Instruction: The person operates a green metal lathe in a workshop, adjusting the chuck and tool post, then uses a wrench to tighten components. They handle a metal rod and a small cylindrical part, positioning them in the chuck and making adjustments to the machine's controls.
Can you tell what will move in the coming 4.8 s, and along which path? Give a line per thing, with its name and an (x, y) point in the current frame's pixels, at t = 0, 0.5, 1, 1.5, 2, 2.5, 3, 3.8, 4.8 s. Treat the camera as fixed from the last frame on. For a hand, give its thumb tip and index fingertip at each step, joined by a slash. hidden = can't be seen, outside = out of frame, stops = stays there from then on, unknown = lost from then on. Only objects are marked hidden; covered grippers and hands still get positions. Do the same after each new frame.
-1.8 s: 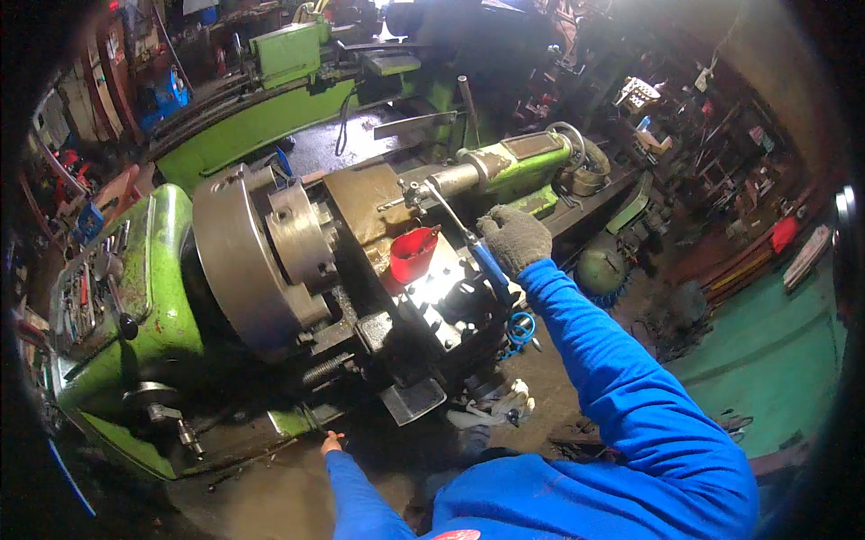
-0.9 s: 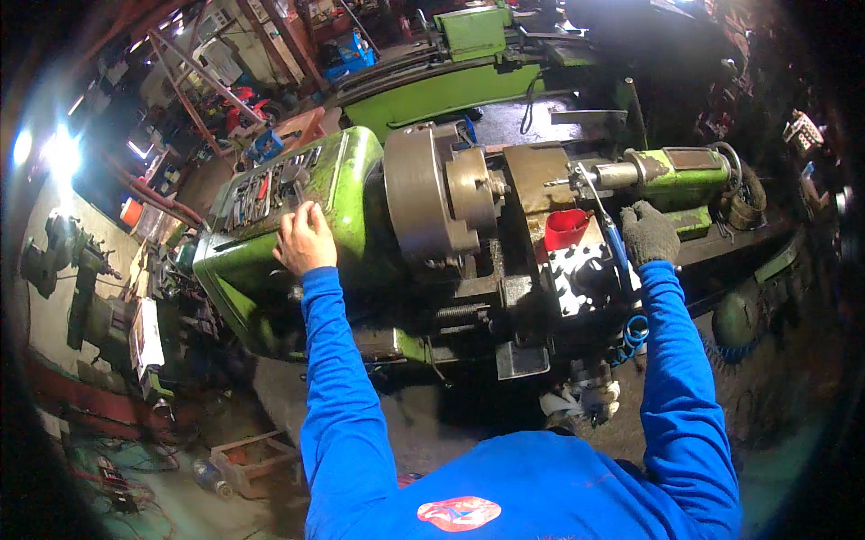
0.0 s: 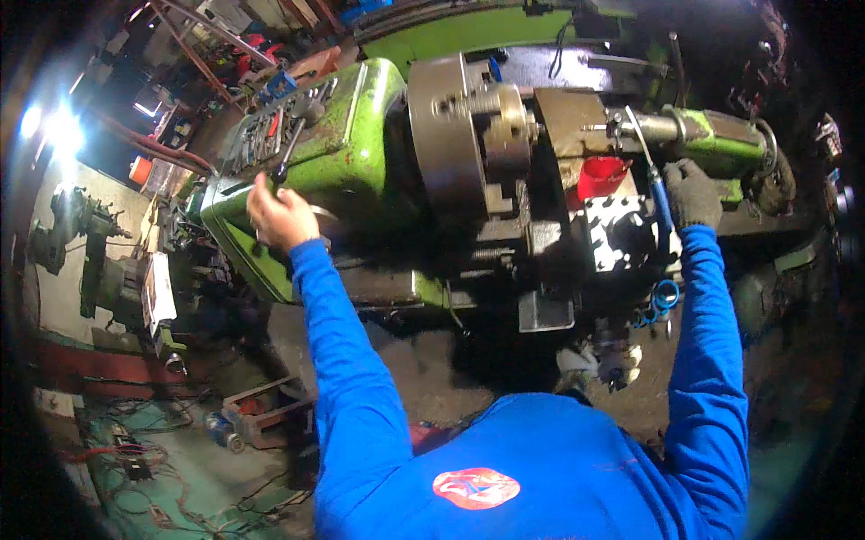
long silver metal pipe: hidden (396, 312) (367, 321) (388, 297) (497, 279) (568, 166) (552, 140) (552, 149) (560, 120)
round steel lathe chuck: (466, 135) (466, 135) (466, 135) (466, 135) (466, 135) (467, 117) (463, 114) (466, 109) (477, 135)
left hand: (282, 188)/(266, 173) (372, 309)/(377, 313) (359, 310)/(360, 312) (401, 367)/(388, 353) (439, 282)/(460, 244) (479, 185)/(482, 158) (444, 158)/(442, 130) (493, 185)/(493, 144) (490, 91)/(481, 73)
right hand: (672, 165)/(678, 169) (687, 168)/(696, 168) (678, 169)/(687, 171) (701, 165)/(726, 155) (562, 301)/(558, 275) (622, 261)/(630, 247) (600, 243)/(615, 228) (591, 248)/(606, 237) (572, 138)/(584, 137)

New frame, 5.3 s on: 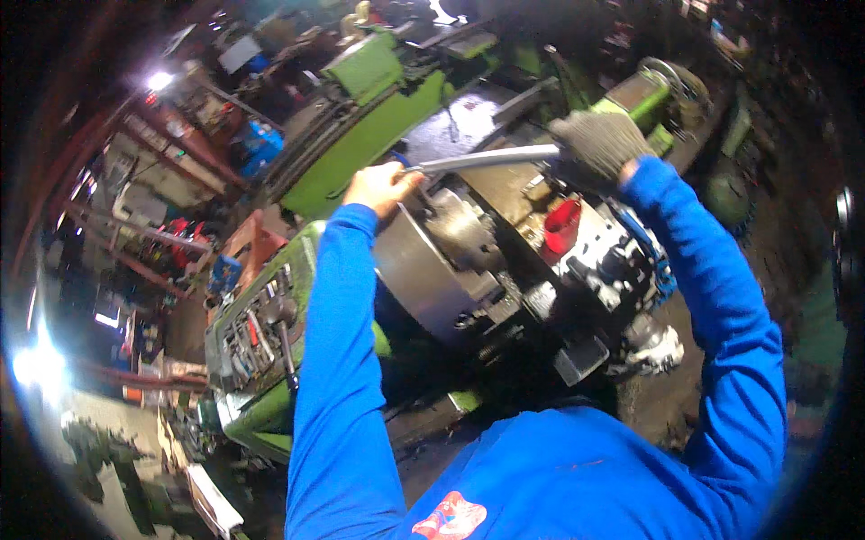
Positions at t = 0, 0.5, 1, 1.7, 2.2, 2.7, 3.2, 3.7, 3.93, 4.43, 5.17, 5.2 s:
long silver metal pipe: (493, 157) (478, 135) (399, 128) (539, 193) (489, 135) (497, 123) (493, 126) (500, 128) (506, 126) (508, 125) (476, 143) (474, 144)
dark T-handle chuck key: (422, 192) (421, 189) (401, 190) (370, 194) (370, 217) (370, 238) (371, 240) hidden hidden hidden (362, 243) (361, 243)
small hollow metal cylinder: hidden hidden hidden (508, 258) (488, 221) (517, 246) hidden hidden hidden (538, 308) (505, 380) (505, 380)
left hand: (419, 176)/(399, 180) (424, 159)/(397, 170) (462, 162)/(431, 161) (457, 203)/(436, 186) (430, 199)/(415, 196) (441, 185)/(426, 184) (437, 183)/(423, 181) (439, 187)/(425, 188) (438, 188)/(425, 187) (435, 186)/(423, 187) (429, 189)/(416, 187) (429, 190)/(416, 188)
right hand: (563, 159)/(572, 145) (555, 116)/(571, 109) (473, 62)/(472, 38) (516, 259)/(517, 261) (492, 203)/(489, 214) (524, 237)/(533, 237) (543, 287)/(549, 281) (539, 298)/(542, 278) (545, 304)/(548, 291) (534, 320)/(533, 306) (506, 403)/(499, 369) (507, 404)/(497, 372)

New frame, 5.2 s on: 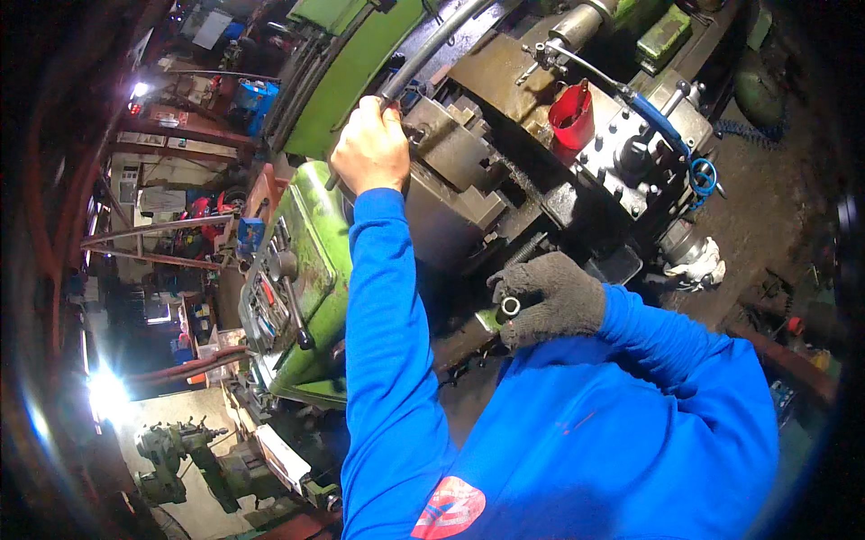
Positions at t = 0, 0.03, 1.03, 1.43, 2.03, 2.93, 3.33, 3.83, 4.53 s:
long silver metal pipe: (435, 40) (433, 42) (427, 48) (469, 17) (470, 18) (470, 6) (399, 8) outside outside
small hollow metal cylinder: (508, 309) (508, 309) (515, 242) hidden hidden hidden hidden hidden hidden
left hand: (392, 103)/(379, 105) (393, 104)/(380, 105) (393, 103)/(378, 104) (396, 110)/(382, 107) (402, 108)/(387, 108) (400, 92)/(389, 92) (350, 95)/(334, 85) (351, 77)/(332, 72) (339, 80)/(315, 75)
right hand: (511, 338)/(501, 296) (511, 339)/(500, 300) (519, 281)/(514, 258) (547, 241)/(533, 220) (654, 65)/(658, 35) (648, 282)/(652, 279) (706, 350)/(706, 353) (709, 433)/(709, 433) (690, 427)/(693, 432)

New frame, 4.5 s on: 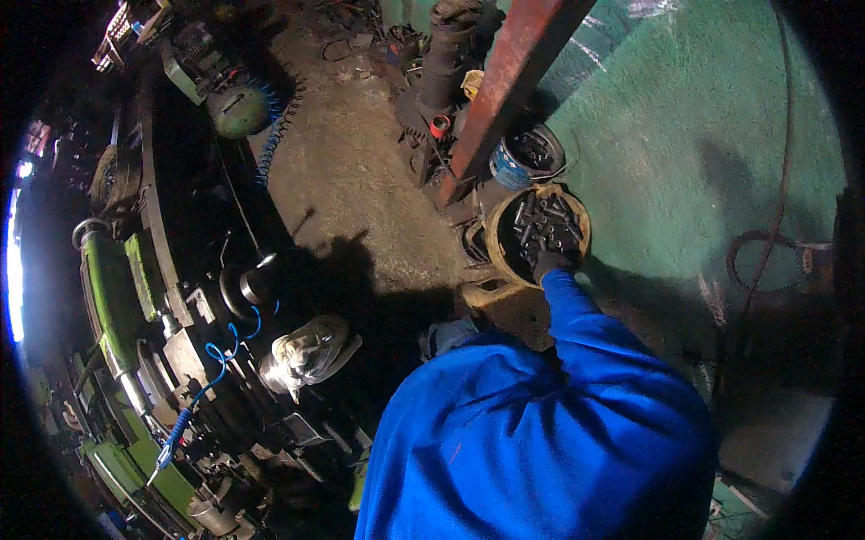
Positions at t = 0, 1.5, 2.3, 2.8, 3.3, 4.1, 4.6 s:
long silver metal pipe: (124, 494) (136, 506) (140, 506) (136, 505) (139, 508) (143, 496) (148, 506)
small hollow metal cylinder: hidden hidden hidden hidden hidden (252, 462) (253, 434)
left hand: (181, 537)/outside outside (186, 539)/outside (180, 539)/outside outside (180, 522)/(184, 524) (179, 525)/(183, 527)
right hand: (535, 270)/(544, 262) (504, 223)/(506, 220) (518, 216)/(518, 217) (540, 202)/(553, 193) (542, 195)/(549, 182) (265, 461)/(248, 460) (260, 443)/(251, 435)

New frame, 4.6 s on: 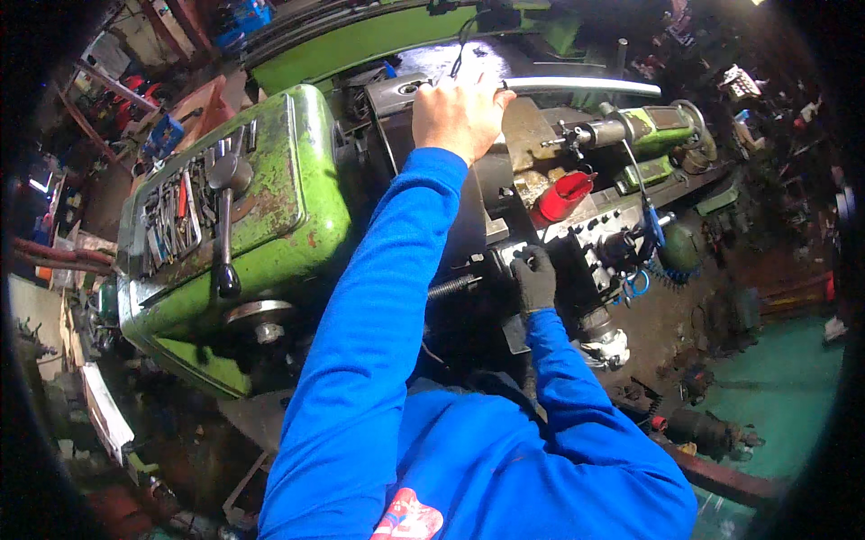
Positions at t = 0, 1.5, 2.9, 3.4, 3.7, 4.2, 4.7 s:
long silver metal pipe: (581, 84) (565, 79) (565, 83) (556, 81) (558, 80) stops
small hollow metal cylinder: (527, 256) (547, 255) (558, 254) (561, 266) (564, 266) (571, 256) (586, 246)
left hand: (510, 93)/(485, 86) (482, 93)/(455, 90) stops
right hand: (515, 260)/(521, 250) (565, 274)/(551, 247) (536, 269)/(553, 243) (540, 280)/(559, 254) (544, 280)/(566, 254) (554, 270)/(566, 246) (591, 253)/(575, 232)

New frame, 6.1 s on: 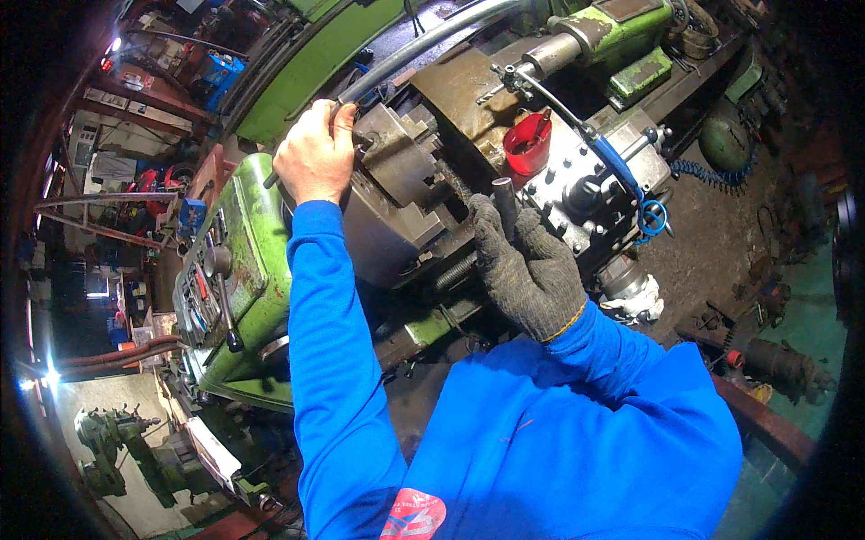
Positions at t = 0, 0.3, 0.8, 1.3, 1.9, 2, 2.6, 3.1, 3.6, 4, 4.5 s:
long silver metal pipe: (426, 42) (425, 41) (418, 47) (421, 45) (470, 67) (477, 79) (451, 50) (414, 22) (415, 22) (415, 23) (473, 153)
dark T-handle chuck key: (273, 180) (272, 181) (271, 181) (272, 181) (281, 197) (282, 200) (272, 182) (350, 128) (353, 130) (354, 132) (359, 125)
round steel lathe chuck: (392, 189) (392, 189) (392, 189) (392, 189) (382, 181) stops
small hollow metal cylinder: (504, 205) (492, 236) (485, 242) (488, 240) (470, 151) (469, 145) (450, 142) (450, 133) (449, 137) (449, 140) hidden
left hand: (352, 105)/(332, 115) (352, 105)/(333, 115) (350, 105)/(331, 111) (352, 107)/(332, 110) (355, 145)/(346, 137) (363, 148)/(351, 146) (352, 123)/(339, 128) (334, 97)/(325, 102) (337, 98)/(328, 103) (338, 99)/(329, 106) (330, 82)/(331, 82)
right hand: (527, 214)/(491, 200) (489, 249)/(486, 210) (478, 272)/(479, 253) (482, 261)/(481, 252) (463, 153)/(466, 138) (458, 149)/(465, 133) (459, 131)/(458, 127) (454, 131)/(453, 124) (453, 138)/(451, 132) (450, 140)/(448, 137) (474, 153)/(471, 152)

